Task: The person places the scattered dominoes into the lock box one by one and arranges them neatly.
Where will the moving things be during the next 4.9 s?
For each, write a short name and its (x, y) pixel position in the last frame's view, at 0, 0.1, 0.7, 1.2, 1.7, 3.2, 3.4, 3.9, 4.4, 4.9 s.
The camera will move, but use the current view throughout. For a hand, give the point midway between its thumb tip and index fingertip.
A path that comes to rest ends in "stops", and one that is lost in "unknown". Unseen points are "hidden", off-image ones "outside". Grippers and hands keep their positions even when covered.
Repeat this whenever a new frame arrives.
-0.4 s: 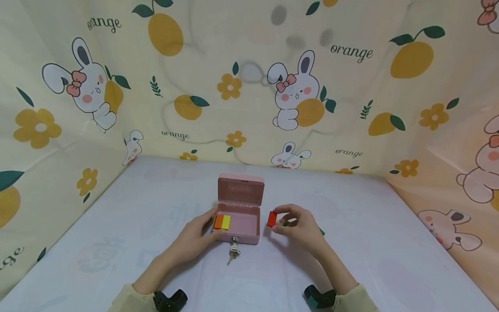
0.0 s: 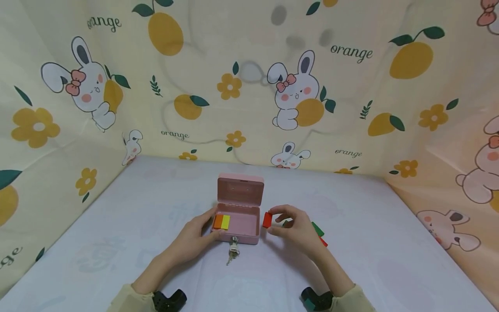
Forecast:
red domino: (267, 220) (264, 220) (250, 219) (237, 220) (233, 222) stops
right hand: (273, 219) (270, 220) (255, 220) (242, 219) (238, 221) (237, 223) (237, 223) (237, 222) (238, 221) (256, 215)

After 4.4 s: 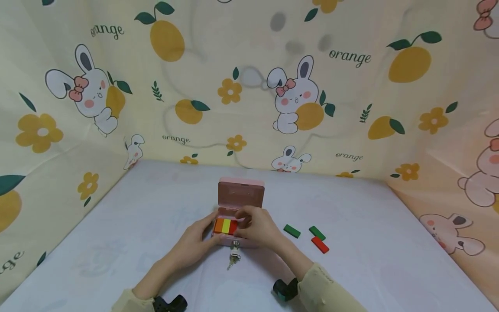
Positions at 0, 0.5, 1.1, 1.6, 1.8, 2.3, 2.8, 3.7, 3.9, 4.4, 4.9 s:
right hand: (239, 224) (256, 218) (307, 221) (324, 233) (324, 234) (322, 239) (320, 242) stops

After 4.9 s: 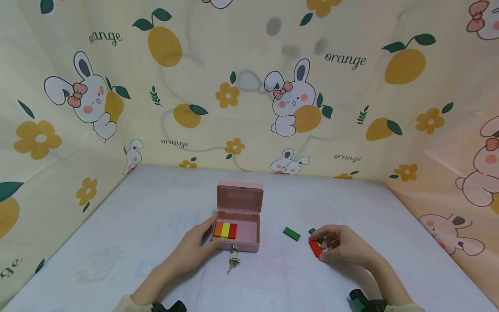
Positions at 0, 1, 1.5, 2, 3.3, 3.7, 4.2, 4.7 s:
red domino: (316, 249) (315, 246) (314, 242) (314, 240) (307, 230) (303, 229) (295, 230) (285, 227)
right hand: (319, 246) (318, 243) (317, 240) (316, 238) (311, 228) (306, 229) (298, 229) (289, 228)

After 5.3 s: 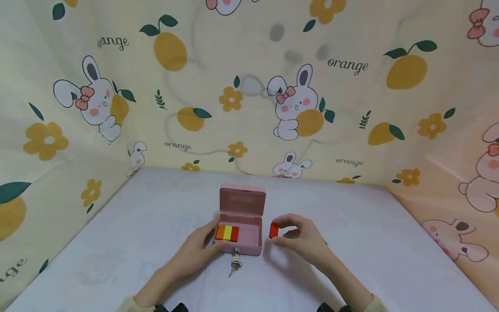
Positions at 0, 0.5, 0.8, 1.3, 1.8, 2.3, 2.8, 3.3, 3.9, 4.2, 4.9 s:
red domino: (274, 231) (266, 228) (261, 225) (254, 228) (248, 229) (244, 231) stops
right hand: (277, 231) (269, 228) (264, 225) (256, 227) (251, 227) (246, 230) stops

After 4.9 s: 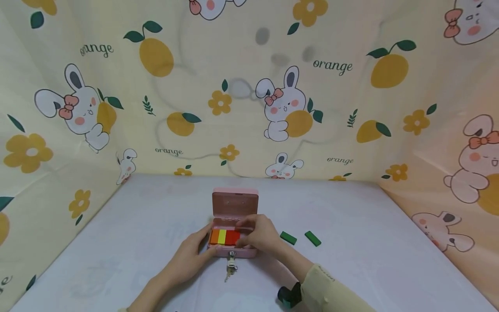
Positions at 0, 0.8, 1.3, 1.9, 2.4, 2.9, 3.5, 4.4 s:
right hand: (240, 234) (258, 230) (301, 223) (317, 228) (315, 231) (313, 236) stops

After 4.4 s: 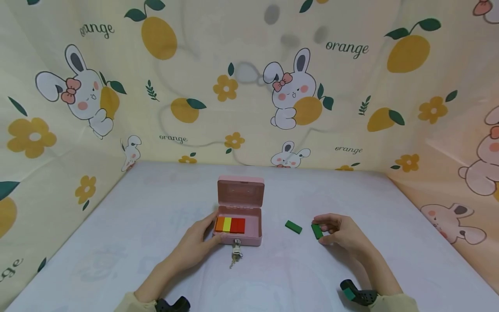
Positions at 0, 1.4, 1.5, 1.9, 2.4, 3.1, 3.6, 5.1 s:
green domino: (317, 231) (317, 231) (317, 231) (317, 232) (318, 231) (319, 228) (317, 225) (303, 226)
right hand: (320, 230) (319, 231) (319, 231) (319, 230) (320, 229) (321, 225) (319, 223) (305, 224)

